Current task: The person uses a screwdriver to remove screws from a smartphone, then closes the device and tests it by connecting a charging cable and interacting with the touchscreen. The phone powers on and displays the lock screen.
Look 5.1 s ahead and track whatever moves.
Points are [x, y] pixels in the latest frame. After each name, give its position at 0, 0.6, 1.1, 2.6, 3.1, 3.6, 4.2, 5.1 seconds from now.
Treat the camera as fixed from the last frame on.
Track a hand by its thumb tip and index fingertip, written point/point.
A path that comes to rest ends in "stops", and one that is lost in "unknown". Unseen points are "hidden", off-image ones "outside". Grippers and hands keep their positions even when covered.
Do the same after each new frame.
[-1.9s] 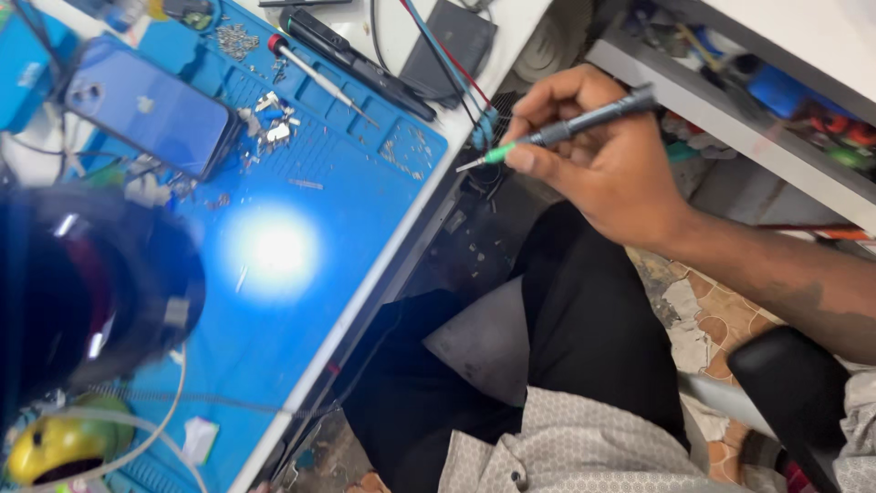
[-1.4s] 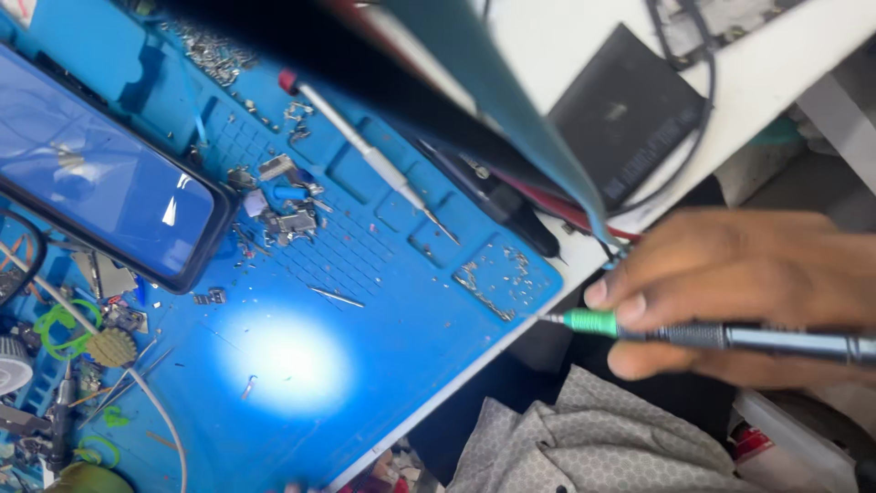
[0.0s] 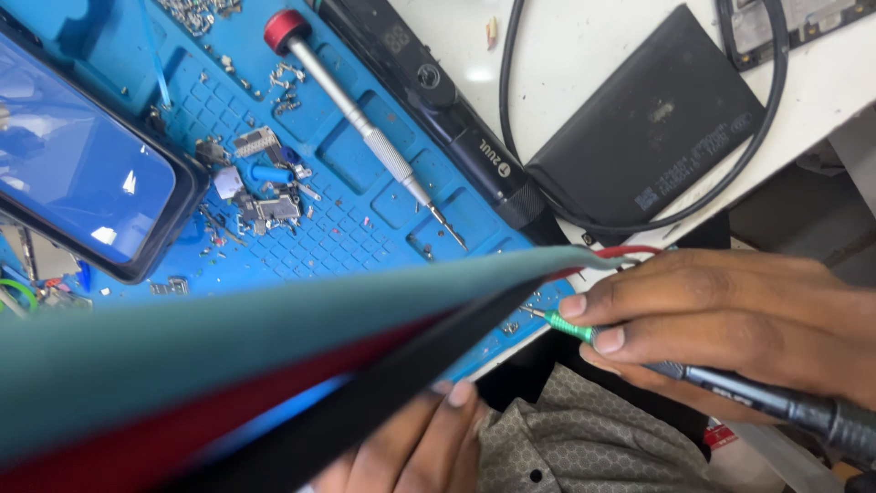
black precision screwdriver with green collar: [712, 379] [689, 396] [691, 400] [693, 411] [690, 399] [679, 383] [707, 388] [716, 390]
left hand: [481, 385]/[450, 389] [478, 338]/[447, 343] [486, 337]/[463, 333] [503, 362]/[478, 329] [510, 370]/[470, 328] [502, 355]/[509, 355] [518, 372]/[529, 351] [540, 368]/[500, 339]
right hand: [593, 366]/[605, 334] [615, 405]/[601, 365] [614, 410]/[600, 371] [653, 426]/[622, 393] [617, 402]/[623, 364] [641, 395]/[619, 342] [610, 379]/[634, 343] [617, 379]/[649, 338]

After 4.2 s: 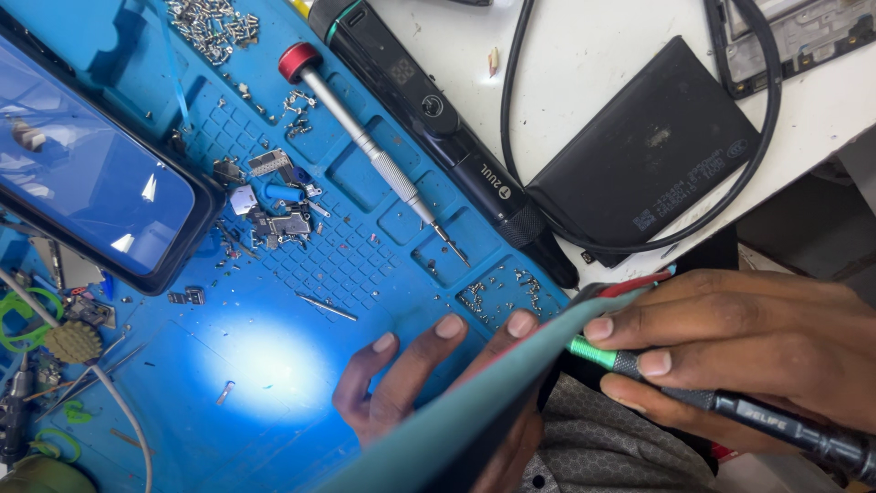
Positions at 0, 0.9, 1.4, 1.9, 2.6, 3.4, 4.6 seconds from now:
black precision screwdriver with green collar: [712, 401] [720, 403] [724, 410] [722, 411] [722, 411] [703, 397] [736, 406]
left hand: [526, 378]/[538, 357] [548, 374]/[510, 344] [551, 391]/[520, 359] [545, 378]/[504, 350] [537, 375]/[503, 360] [367, 397]/[357, 386] [532, 337]/[517, 318]
right hand: [616, 388]/[641, 354] [624, 389]/[656, 350] [626, 393]/[669, 360] [624, 396]/[664, 369] [623, 396]/[659, 366] [621, 378]/[658, 365] [634, 389]/[677, 358]

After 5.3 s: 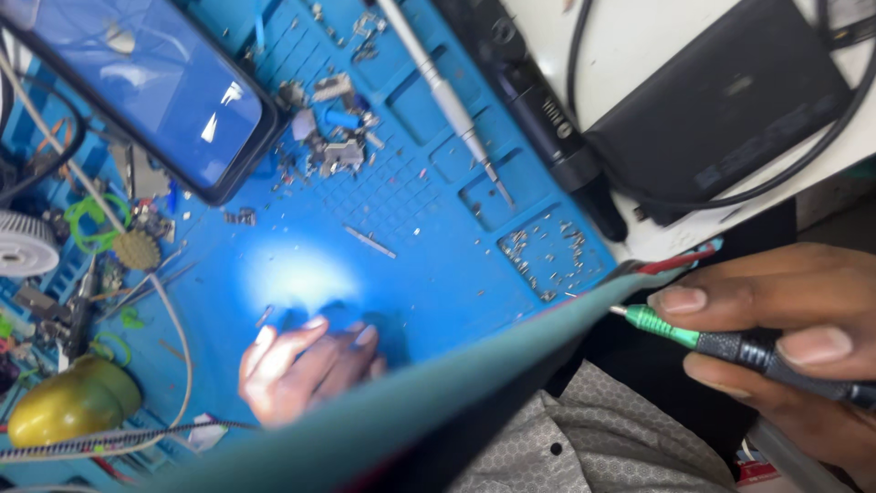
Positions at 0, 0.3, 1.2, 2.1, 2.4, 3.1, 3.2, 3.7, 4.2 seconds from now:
black precision screwdriver with green collar: [753, 355] [666, 405] [515, 345] [512, 341] [512, 344] [493, 347] [494, 348] [499, 352] [504, 347]
left hand: [384, 355]/[368, 333] [415, 371]/[385, 338] [455, 438]/[394, 311] [450, 445]/[382, 310] [458, 443]/[388, 314] [464, 446]/[393, 320] [464, 440]/[393, 317] [465, 438]/[394, 306] [464, 449]/[395, 326]
right hand: [683, 350]/[742, 315] [595, 395]/[613, 327] [486, 350]/[488, 321] [482, 349]/[477, 309] [475, 349]/[486, 313] [456, 357]/[463, 323] [458, 358]/[462, 324] [458, 358]/[469, 326] [463, 353]/[472, 313]

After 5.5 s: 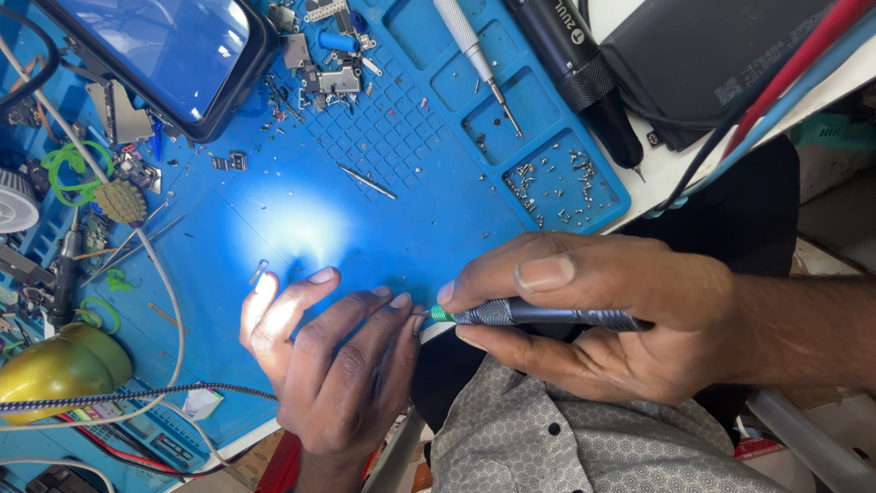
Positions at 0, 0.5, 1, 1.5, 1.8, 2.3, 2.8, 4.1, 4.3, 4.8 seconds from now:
black precision screwdriver with green collar: [534, 314] [540, 309] outside outside outside outside [378, 475] outside outside outside
left hand: [417, 314]/[400, 306] [403, 310]/[387, 302] outside outside outside outside outside outside outside outside
right hand: [490, 351]/[507, 267] [473, 342]/[511, 233] outside/[795, 441] outside outside outside outside/[306, 420] outside outside outside

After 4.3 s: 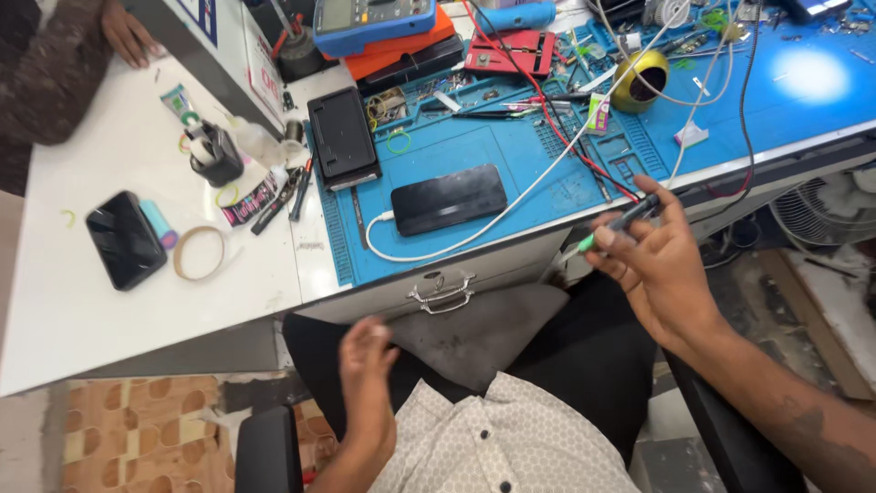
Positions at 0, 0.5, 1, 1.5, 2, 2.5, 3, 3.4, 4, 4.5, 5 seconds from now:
black precision screwdriver with green collar: [613, 227] [592, 107] [583, 111] [588, 115] [594, 109] [589, 115] [588, 120] [589, 119] [595, 117] [611, 117] [572, 151]
black smartphone with loose screen: [448, 200] [488, 190] [487, 202] [493, 206] [490, 211] [492, 220] [488, 229] [483, 233] [484, 243] [485, 250] [488, 259]
left hand: [379, 322]/[375, 311] [467, 217]/[451, 155] [466, 220]/[453, 170] [466, 209]/[455, 180] [464, 218]/[449, 182] [441, 208]/[455, 187] [438, 212]/[447, 191] [444, 204]/[438, 190] [440, 202]/[429, 191] [439, 200]/[430, 188] [441, 197]/[434, 183]
right hand: [607, 231]/[639, 175] [571, 112]/[620, 57] [564, 121]/[609, 67] [572, 120]/[620, 69] [577, 114]/[632, 63] [574, 121]/[625, 68] [572, 125]/[623, 72] [572, 126]/[627, 72] [577, 129]/[638, 74] [585, 126]/[666, 65] [553, 182]/[599, 98]

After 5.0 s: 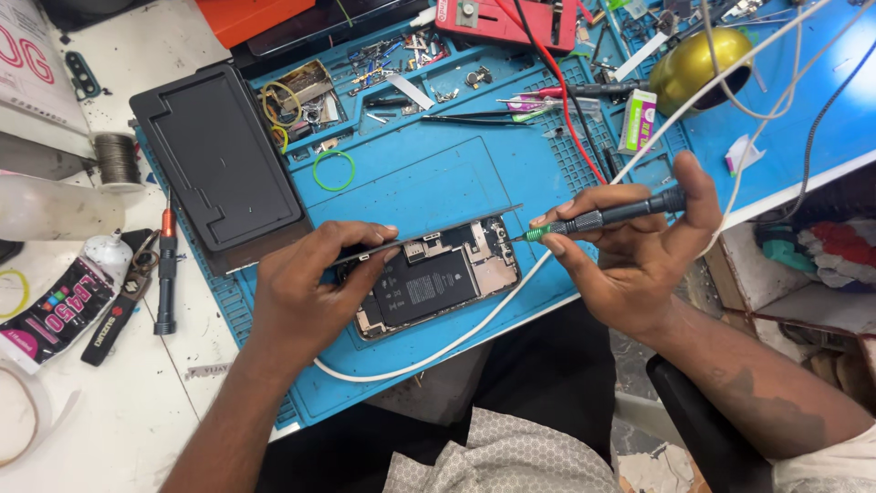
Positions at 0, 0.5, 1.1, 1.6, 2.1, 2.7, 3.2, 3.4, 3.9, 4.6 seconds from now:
black precision screwdriver with green collar: [602, 218] [585, 216] [577, 223] [551, 243] [541, 236] [533, 235] [528, 231] [529, 230] [517, 220] [515, 216]
left hand: [390, 254]/[379, 236] [399, 256]/[388, 238] [402, 257]/[392, 238] [404, 255]/[394, 233] [407, 249]/[397, 230] [405, 252]/[395, 231] [402, 247]/[389, 228] [403, 246]/[391, 227] [403, 242]/[391, 221] [403, 239]/[390, 219]
right hand: [555, 238]/[678, 166] [545, 237]/[637, 167] [543, 244]/[620, 184] [526, 258]/[573, 214] [524, 252]/[574, 211] [517, 251]/[556, 207] [517, 247]/[547, 204] [518, 246]/[547, 199] [505, 238]/[529, 180] [508, 238]/[518, 172]

